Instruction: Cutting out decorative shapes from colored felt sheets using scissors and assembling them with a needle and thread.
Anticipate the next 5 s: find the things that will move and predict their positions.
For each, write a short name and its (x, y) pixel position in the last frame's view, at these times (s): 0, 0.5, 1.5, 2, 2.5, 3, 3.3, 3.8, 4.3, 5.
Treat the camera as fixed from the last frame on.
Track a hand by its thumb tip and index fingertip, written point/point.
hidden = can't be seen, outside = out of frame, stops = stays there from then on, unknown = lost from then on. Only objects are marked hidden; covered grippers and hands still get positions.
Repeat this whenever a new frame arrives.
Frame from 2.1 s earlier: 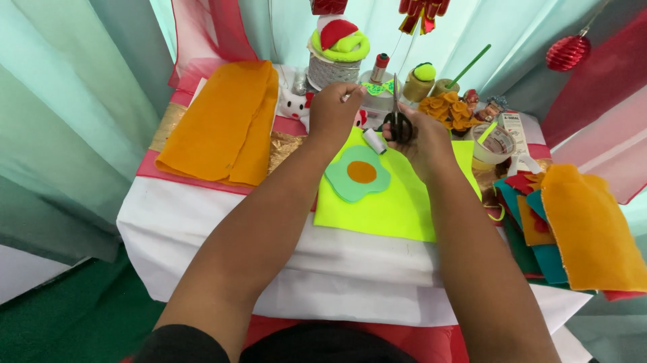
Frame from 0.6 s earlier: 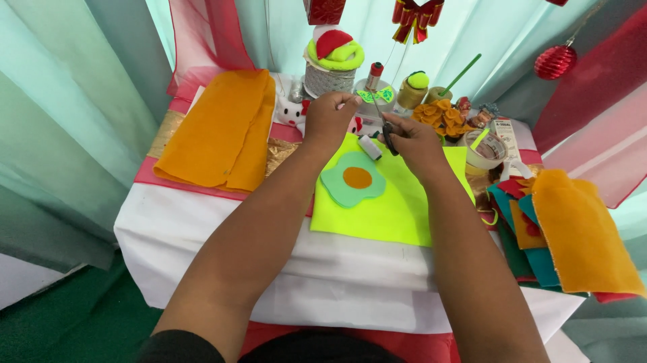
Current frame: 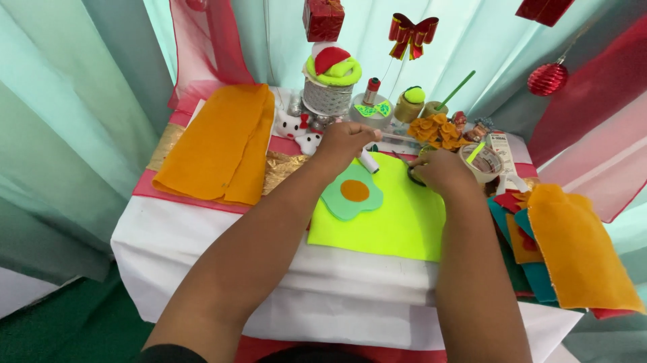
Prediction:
black-handled scissors: (412, 169) (447, 182) stops
sewing needle with white thread: hidden (392, 137) (376, 137) stops
right hand: (419, 170)/(411, 167) (404, 141)/(398, 136) (373, 148)/(372, 139) (383, 142)/(383, 137) (384, 138)/(380, 135) stops

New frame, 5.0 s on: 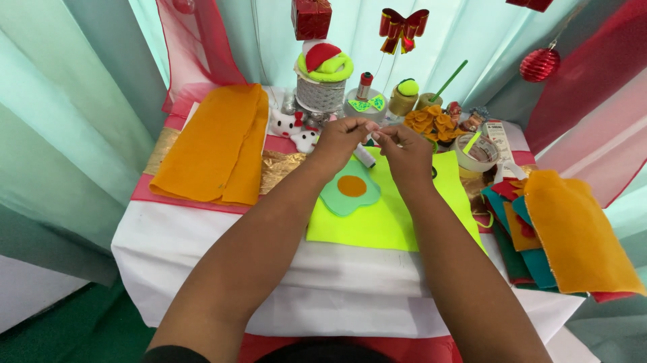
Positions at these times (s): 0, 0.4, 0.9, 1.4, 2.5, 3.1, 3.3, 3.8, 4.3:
sewing needle with white thread: (373, 129) (373, 129) (373, 129) (373, 130) (368, 136) (372, 129) (378, 124) (395, 117) (431, 116)
left hand: (371, 123)/(375, 127) (371, 123)/(374, 127) (371, 124)/(375, 128) (372, 125)/(374, 130) (366, 126)/(370, 129) (359, 118)/(362, 118) (355, 115)/(358, 117) (351, 112)/(354, 115) (349, 109)/(351, 112)
right hand: (372, 134)/(374, 134) (373, 134)/(375, 135) (373, 134)/(374, 134) (374, 134)/(374, 137) (369, 140)/(368, 143) (380, 134)/(376, 134) (390, 131)/(385, 129) (416, 123)/(410, 119) (463, 117)/(460, 119)

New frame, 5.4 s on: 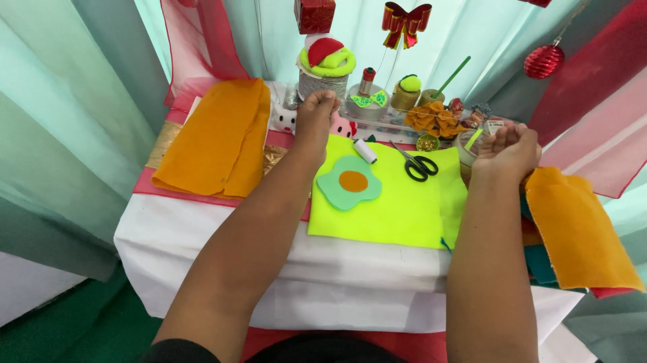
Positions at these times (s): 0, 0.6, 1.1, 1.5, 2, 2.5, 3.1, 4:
sewing needle with white thread: hidden hidden hidden (535, 119) (480, 102) (397, 121) stops
left hand: (331, 94)/(336, 96) (296, 79)/(302, 81) (284, 86)/(290, 86) (279, 85)/(286, 82) (369, 115)/(366, 113) (379, 131)/(386, 121) (387, 131)/(393, 135) (388, 136)/(396, 121)
right hand: (520, 128)/(518, 128) (522, 123)/(524, 123) (521, 119)/(525, 121) (525, 115)/(527, 118) (470, 102)/(469, 111) (399, 119)/(400, 123) (397, 117)/(397, 122) (408, 116)/(406, 120)

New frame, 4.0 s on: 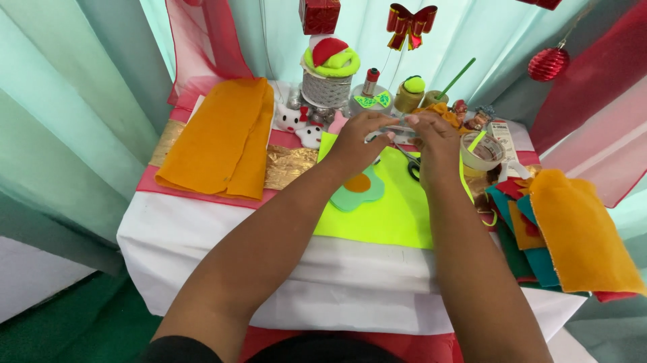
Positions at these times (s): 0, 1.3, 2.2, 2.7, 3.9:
white thread spool: (376, 160) (376, 160) (376, 160) (395, 144) (397, 137)
sewing needle with white thread: (401, 121) (407, 129) (442, 121) (457, 119) (490, 120)
left hand: (391, 136)/(399, 121) (390, 131)/(396, 142) (385, 128)/(391, 139) (384, 124)/(389, 137) (375, 117)/(378, 131)
right hand: (411, 116)/(409, 120) (425, 113)/(420, 115) (485, 111)/(477, 116) (500, 108)/(495, 111) (543, 115)/(542, 113)

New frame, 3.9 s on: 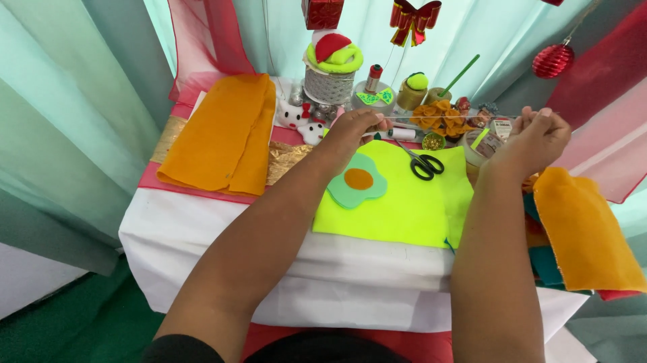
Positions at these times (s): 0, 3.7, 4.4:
black-handled scissors: (421, 162) (421, 162) (397, 157)
white thread spool: (402, 134) (381, 135) (381, 135)
left hand: (379, 114)/(382, 128) (364, 116)/(373, 125) (368, 117)/(373, 127)
right hand: (549, 112)/(547, 111) (472, 92)/(468, 91) (396, 164)/(396, 166)

